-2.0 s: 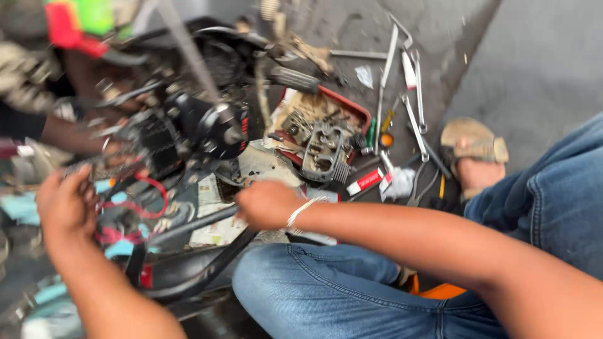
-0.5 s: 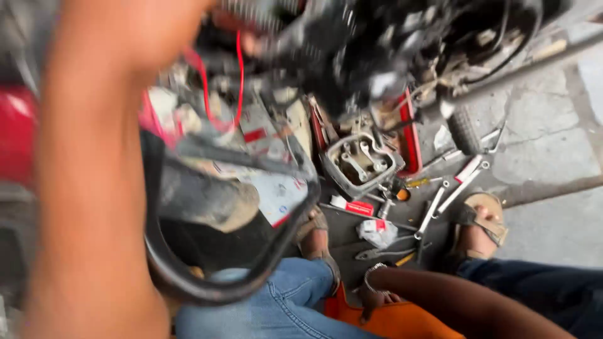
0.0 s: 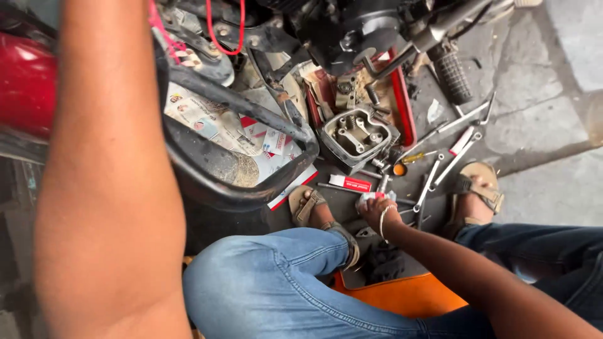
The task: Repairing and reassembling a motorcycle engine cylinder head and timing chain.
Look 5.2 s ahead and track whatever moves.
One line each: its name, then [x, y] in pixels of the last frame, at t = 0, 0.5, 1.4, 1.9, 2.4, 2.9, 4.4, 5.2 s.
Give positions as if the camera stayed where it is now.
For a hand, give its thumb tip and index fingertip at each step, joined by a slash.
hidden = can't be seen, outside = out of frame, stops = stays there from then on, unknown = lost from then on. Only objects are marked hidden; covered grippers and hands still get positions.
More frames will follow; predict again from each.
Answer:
black cloth rag: [382, 262] [388, 278] [479, 184] [428, 147] outside [403, 4] [395, 25] [404, 7]
right hand: [371, 220]/[365, 210] [399, 262]/[394, 257] [516, 216]/[513, 118] [459, 55]/[453, 73] outside outside outside outside

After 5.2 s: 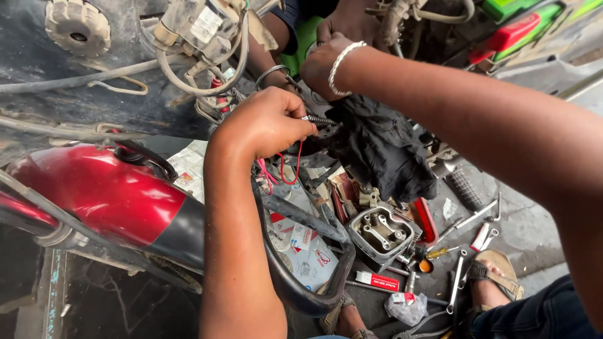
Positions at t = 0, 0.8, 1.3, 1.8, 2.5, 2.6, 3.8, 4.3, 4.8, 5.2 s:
black cloth rag: [382, 151] [479, 256] outside outside [453, 283] [470, 287] hidden [515, 168] [515, 190] [434, 209]
finned metal cylinder head: [382, 234] [382, 234] [382, 234] [382, 234] [382, 234] [382, 234] [382, 234] [368, 223] [382, 245] [414, 286]
metal timing chain: [318, 121] [321, 116] [296, 132] [280, 129] [286, 163] [288, 169] [318, 146] stops
left hand: [315, 131]/[293, 134] [313, 119]/[296, 109] [271, 137]/[264, 130] [259, 146]/[252, 149] [285, 201]/[265, 193] [287, 194]/[261, 183] [431, 257]/[421, 234] [387, 253]/[372, 237] [391, 264]/[373, 260] [414, 305]/[385, 302]
right hand: [332, 90]/[329, 86] [513, 266]/[492, 257] outside/[392, 338] outside [475, 280]/[464, 272] [482, 295]/[466, 280] unknown

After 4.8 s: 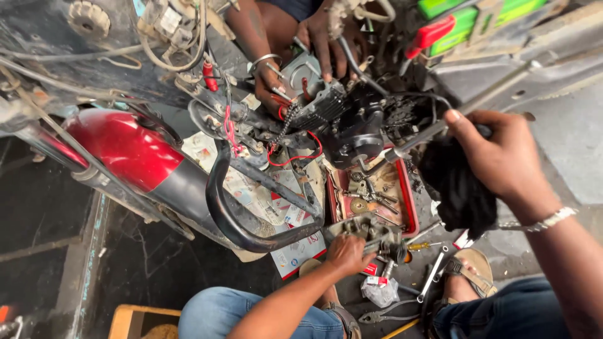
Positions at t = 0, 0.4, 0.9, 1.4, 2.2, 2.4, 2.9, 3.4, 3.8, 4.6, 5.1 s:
black cloth rag: [459, 184] [384, 194] [354, 141] [345, 158] [351, 166] [351, 212] [363, 143] [368, 135] [343, 157] [365, 154] [371, 138]
finned metal cylinder head: [369, 237] [371, 279] [342, 293] [338, 292] [343, 283] [343, 289] [337, 289] [339, 288] [342, 292] [335, 288] [340, 293]
left hand: [373, 254]/[358, 249] [371, 284]/[348, 279] [367, 305]/[348, 292] [365, 306]/[344, 298] [367, 299]/[348, 285] [368, 301]/[350, 287] [366, 304]/[347, 289] stops
right hand: [450, 126]/[454, 131] [375, 175]/[381, 160] [354, 156]/[352, 142] [348, 152]/[348, 148] [374, 144]/[361, 146] [360, 181]/[363, 177] [358, 146]/[370, 131] [358, 153]/[369, 141] [372, 160]/[367, 161] [363, 149]/[374, 150] [364, 130]/[391, 123]

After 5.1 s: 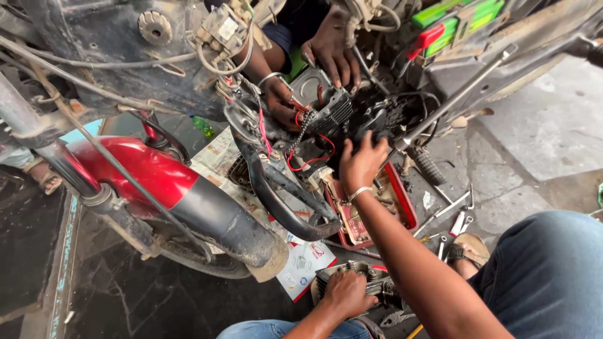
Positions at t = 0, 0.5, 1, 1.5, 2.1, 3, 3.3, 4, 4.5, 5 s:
black cloth rag: [356, 146] [380, 251] [391, 213] hidden hidden hidden hidden hidden hidden hidden
finned metal cylinder head: [363, 284] [358, 279] [371, 271] [380, 254] [396, 247] [386, 248] [390, 241] [405, 242] [406, 213] [445, 188]
left hand: [376, 300]/[356, 291] [368, 288]/[350, 277] [366, 275]/[363, 280] [374, 269]/[372, 271] [355, 225]/[363, 244] [338, 222]/[346, 211] [356, 245]/[361, 243] [364, 264]/[364, 251] [375, 260]/[366, 237] outside/[495, 258]
right hand: [350, 140]/[370, 132] [365, 216]/[362, 209] [387, 205]/[387, 195] [403, 179]/[393, 197] [422, 204]/[414, 215] [420, 206]/[416, 208] [419, 211]/[419, 192] [470, 238]/[446, 175] [454, 227]/[442, 166] [438, 191]/[410, 177]

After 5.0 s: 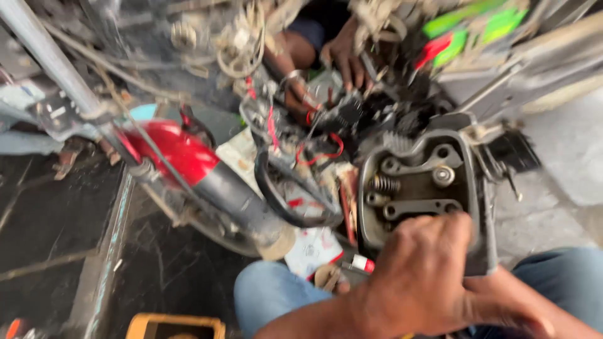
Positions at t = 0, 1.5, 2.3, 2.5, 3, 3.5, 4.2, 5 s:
finned metal cylinder head: [424, 193] [303, 92] [297, 78] [297, 76] [294, 80] [293, 83] [302, 77] [308, 79]
metal timing chain: [313, 130] hidden hidden hidden hidden hidden [324, 138] [313, 140]
red wire: [322, 153] [322, 153] [322, 153] [322, 153] [322, 153] [322, 153] [334, 158] [343, 157]
left hand: [512, 322]/[440, 255] [322, 132]/[295, 97] [335, 105]/[299, 85] [329, 111]/[306, 80] [329, 115]/[301, 87] [324, 103]/[299, 83] [336, 97]/[307, 75] [335, 99]/[309, 69]
right hand: [428, 196]/[408, 182] [335, 64]/[312, 75] [325, 49]/[318, 62] [306, 78]/[335, 46] [327, 98]/[310, 63] [325, 102]/[324, 87] [338, 188]/[339, 189] [315, 185]/[313, 178]

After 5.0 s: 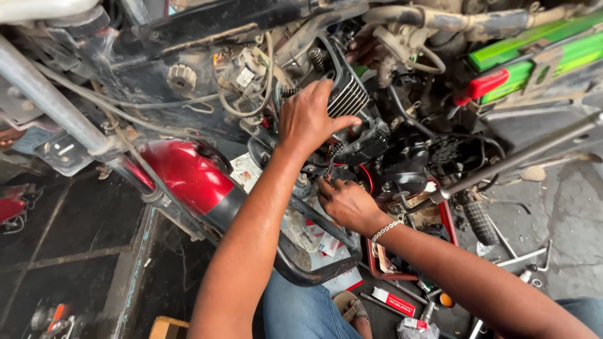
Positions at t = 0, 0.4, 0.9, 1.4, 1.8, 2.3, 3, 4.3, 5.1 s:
finned metal cylinder head: [332, 85] [332, 85] [318, 80] [318, 80] [318, 80] [318, 80] [318, 80] [336, 80] [347, 81]
red wire: [364, 176] [364, 176] [343, 188] [320, 202] [279, 179] [324, 148] [349, 135] [354, 120] [351, 160]
left hand: [357, 122]/[329, 85] [358, 119]/[327, 81] [318, 117]/[289, 97] [347, 235]/[355, 227] [265, 186]/[261, 177] [321, 139]/[320, 151] [366, 139]/[352, 143] [338, 72]/[346, 96] [342, 90]/[347, 90]
right hand: [331, 205]/[330, 197] [328, 195]/[328, 187] [312, 203]/[312, 197] [283, 175]/[286, 166] [301, 199]/[298, 184] [337, 160]/[327, 166] [348, 158]/[353, 139] [376, 102]/[369, 109] [359, 112]/[349, 110]

